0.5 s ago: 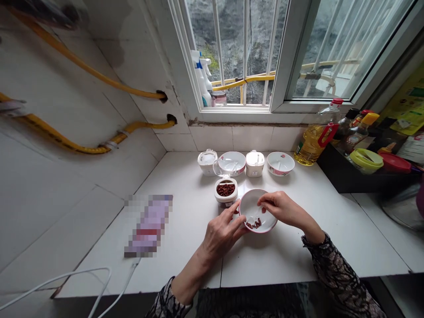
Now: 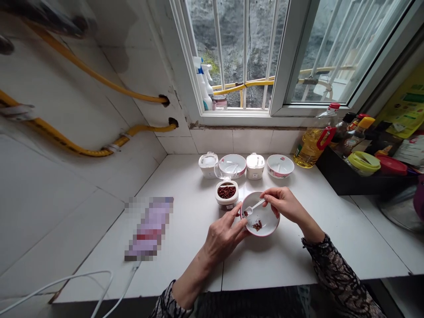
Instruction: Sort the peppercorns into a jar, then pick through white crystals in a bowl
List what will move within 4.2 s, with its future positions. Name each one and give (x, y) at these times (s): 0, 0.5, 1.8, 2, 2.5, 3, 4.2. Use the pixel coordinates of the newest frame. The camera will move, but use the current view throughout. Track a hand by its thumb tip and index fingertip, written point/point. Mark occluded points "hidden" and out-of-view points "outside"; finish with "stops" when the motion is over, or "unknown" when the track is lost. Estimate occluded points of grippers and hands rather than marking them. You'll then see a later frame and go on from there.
small white plastic spoon: (255, 206) (257, 199) (272, 210) (265, 217) (258, 210) (263, 213) (266, 217)
right hand: (262, 198)/(260, 200) (265, 189)/(263, 191) (281, 204)/(274, 204) (274, 210)/(266, 211) (268, 203)/(265, 206) (270, 207)/(265, 210) (274, 212)/(270, 218)

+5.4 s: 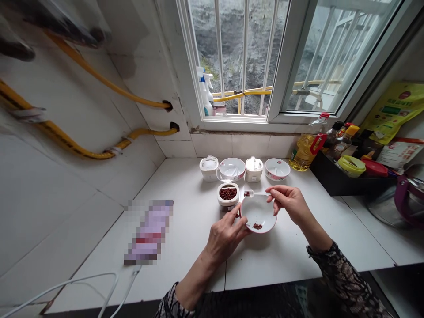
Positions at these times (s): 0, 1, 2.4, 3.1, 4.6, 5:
small white plastic spoon: (256, 193) (261, 203) (261, 209) (238, 184) (259, 224) (275, 221)
right hand: (268, 189)/(264, 192) (271, 198)/(265, 201) (272, 205)/(269, 207) (248, 186)/(240, 186) (272, 226)/(261, 227) (286, 219)/(279, 221)

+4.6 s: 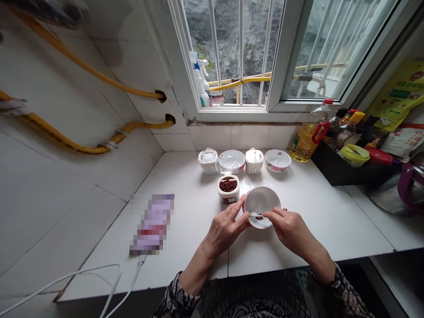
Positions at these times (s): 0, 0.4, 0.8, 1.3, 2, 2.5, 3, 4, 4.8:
small white plastic spoon: (260, 215) (276, 212) (267, 217) (265, 212) (261, 190) (235, 183) (266, 199) (263, 214) (268, 199)
white bowl with pink rim: (262, 207) (264, 209) (265, 210) (264, 211) (258, 204) (251, 204) (260, 205) (263, 209) (259, 205)
right hand: (273, 217)/(262, 217) (287, 209)/(280, 211) (276, 212)/(271, 217) (273, 207)/(266, 210) (275, 191)/(268, 191) (253, 195)/(238, 185) (280, 196)/(273, 197) (272, 209)/(267, 211) (281, 198)/(276, 198)

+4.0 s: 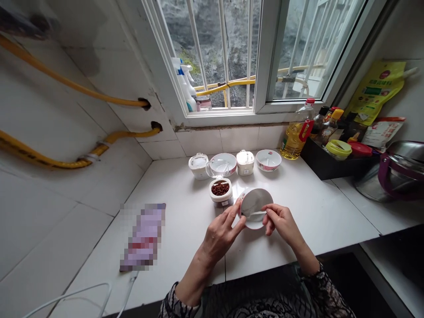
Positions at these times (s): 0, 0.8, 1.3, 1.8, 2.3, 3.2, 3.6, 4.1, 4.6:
small white plastic spoon: (256, 214) (257, 198) (227, 183) (242, 185) (262, 210) (269, 211) stops
white bowl with pink rim: (256, 208) (252, 206) (246, 207) (252, 204) (254, 206) (268, 207) stops
left hand: (240, 220)/(244, 218) (244, 219)/(240, 216) (245, 218)/(240, 213) (244, 219)/(239, 214) (244, 219)/(243, 215) (222, 192)/(227, 182) (220, 168)/(220, 160) (239, 209)/(244, 208) (240, 202)/(243, 205)
right hand: (265, 208)/(261, 211) (272, 196)/(268, 197) (238, 189)/(228, 185) (256, 190)/(248, 187) (267, 202)/(264, 204) (298, 212)/(295, 205) (301, 213)/(296, 209) (298, 215)/(294, 211) (296, 214)/(291, 211)

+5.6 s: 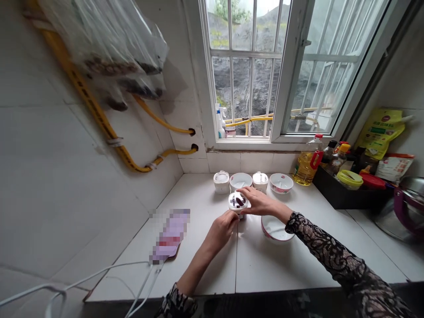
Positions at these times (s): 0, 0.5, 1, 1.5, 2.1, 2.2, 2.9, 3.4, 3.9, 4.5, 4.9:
white bowl with pink rim: (277, 227) (277, 227) (277, 227) (277, 227) (276, 225) (277, 226) (309, 202) (309, 193) stops
left hand: (235, 219)/(237, 224) (228, 204)/(229, 207) (229, 200)/(232, 202) (237, 203)/(236, 191) (239, 213)/(239, 195) (238, 213)/(239, 195) (240, 213)/(236, 190) (239, 214)/(233, 189) (240, 216)/(228, 189) (240, 217)/(232, 193) (240, 220)/(235, 196)
right hand: (241, 213)/(234, 193) (237, 195)/(235, 193) (243, 198)/(239, 193) (278, 209)/(275, 200) (285, 223)/(285, 221) (284, 223)/(284, 222) (317, 207)/(316, 202) (314, 192)/(314, 193) (313, 198)/(313, 203) (283, 185)/(283, 188) (283, 187)/(282, 189)

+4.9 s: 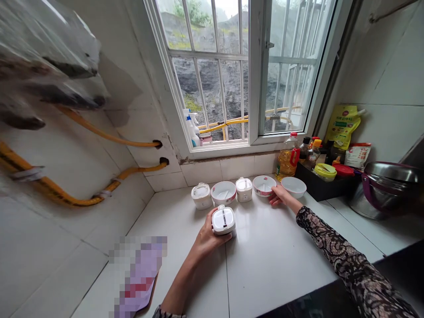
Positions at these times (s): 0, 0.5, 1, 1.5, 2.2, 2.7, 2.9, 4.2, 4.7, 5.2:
flip-lid jar of peppercorns: (224, 222) (226, 223) (229, 223) (228, 223) (278, 189) (274, 184) stops
white lidded seasoning jar: (201, 196) (201, 196) (192, 198) (190, 198) (190, 198) (190, 198) (190, 198) (182, 197) (178, 198) hidden
white bowl with red pattern: (223, 193) (223, 193) (215, 192) (210, 195) stops
cream lidded seasoning jar: (244, 189) (244, 189) (235, 192) (229, 194) (228, 196) (228, 196) (228, 196) (226, 196) (225, 191) (227, 191)
white bowl with red pattern: (264, 185) (262, 186) (253, 188) (247, 189) stops
left hand: (227, 234)/(218, 209) (229, 236)/(222, 210) (231, 237)/(223, 212) (231, 237)/(223, 214) (282, 200)/(272, 183) (278, 192)/(268, 177) (276, 191)/(266, 175) (214, 186)/(212, 183) (209, 188)/(209, 191) unknown
right hand: (268, 188)/(267, 190) (266, 189)/(265, 190) (258, 191)/(256, 192) (251, 192)/(250, 194) (304, 196)/(299, 189) (299, 194)/(297, 192) (298, 196)/(296, 191) (229, 204)/(223, 185) (228, 201)/(222, 181) (220, 207)/(222, 208)

